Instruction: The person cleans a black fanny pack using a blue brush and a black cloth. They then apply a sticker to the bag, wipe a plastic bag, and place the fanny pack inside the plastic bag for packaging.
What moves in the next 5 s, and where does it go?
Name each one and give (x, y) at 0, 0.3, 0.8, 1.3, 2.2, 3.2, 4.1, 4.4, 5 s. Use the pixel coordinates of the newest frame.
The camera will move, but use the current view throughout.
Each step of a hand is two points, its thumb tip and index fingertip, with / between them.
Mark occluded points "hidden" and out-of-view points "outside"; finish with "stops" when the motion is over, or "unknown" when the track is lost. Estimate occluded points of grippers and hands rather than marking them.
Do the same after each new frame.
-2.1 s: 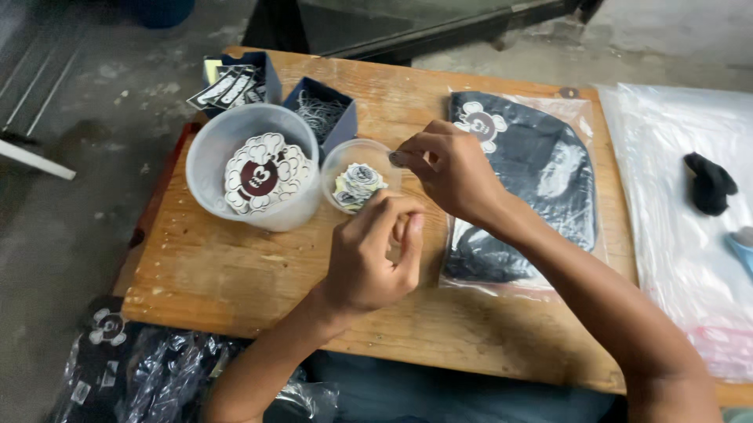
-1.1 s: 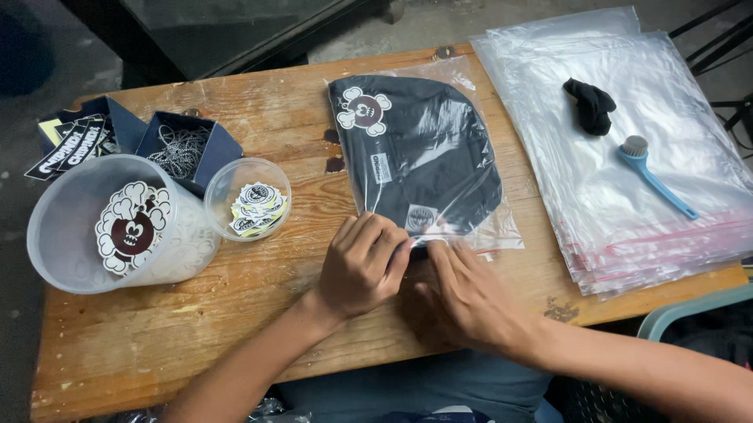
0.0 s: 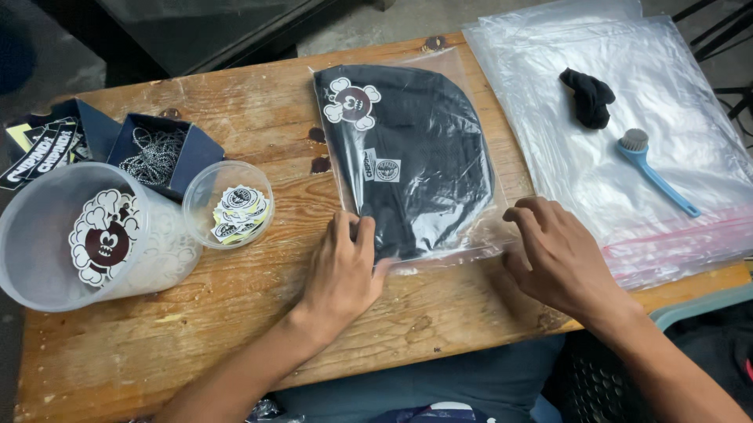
clear zip bag with black fanny pack: (408, 159) (406, 160) (407, 159) (411, 163) (412, 173) (416, 178) stops
left hand: (388, 268)/(368, 226) (390, 263)/(366, 227) (396, 263)/(380, 241) (394, 270)/(385, 253) (399, 280)/(387, 267) (405, 287)/(391, 274) stops
right hand: (514, 255)/(509, 218) (522, 254)/(518, 233) (518, 230)/(533, 236) (512, 246)/(529, 245) (513, 257)/(522, 264) (511, 258)/(521, 266) (504, 258)/(519, 272) (505, 254)/(520, 268) (492, 261)/(506, 271)

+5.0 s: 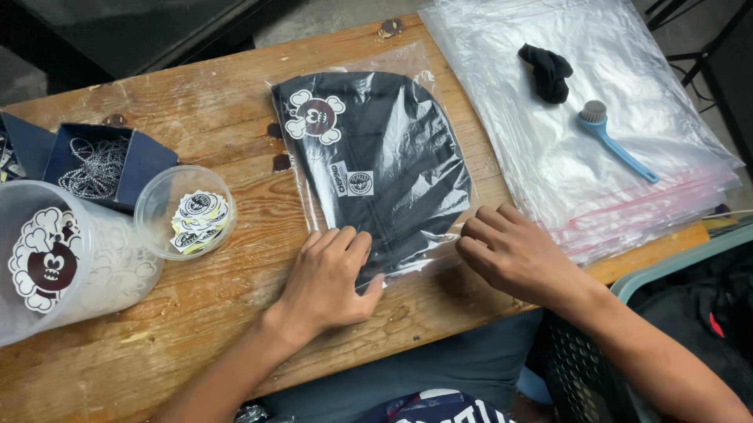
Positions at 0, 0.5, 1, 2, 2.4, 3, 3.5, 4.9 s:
left hand: (380, 276)/(360, 269) (380, 278)/(362, 267) (379, 281)/(364, 266) (381, 281)/(367, 262) (383, 280)/(366, 265) (383, 282)/(369, 262) (384, 282)/(372, 256) (365, 284)/(368, 256)
right hand: (459, 244)/(474, 253) (456, 255)/(467, 256) (455, 258)/(468, 262) (441, 269)/(448, 264) (440, 264)/(451, 264) (436, 262)/(440, 267) (425, 271)/(436, 272) (411, 270)/(422, 266)

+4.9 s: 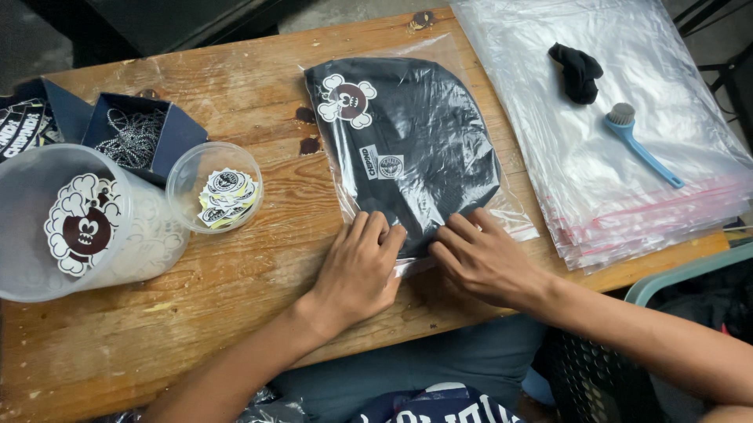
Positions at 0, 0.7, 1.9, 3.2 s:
right hand: (437, 259)/(448, 256) (430, 255)/(441, 260) (415, 258)/(428, 258) (402, 261)/(413, 264)

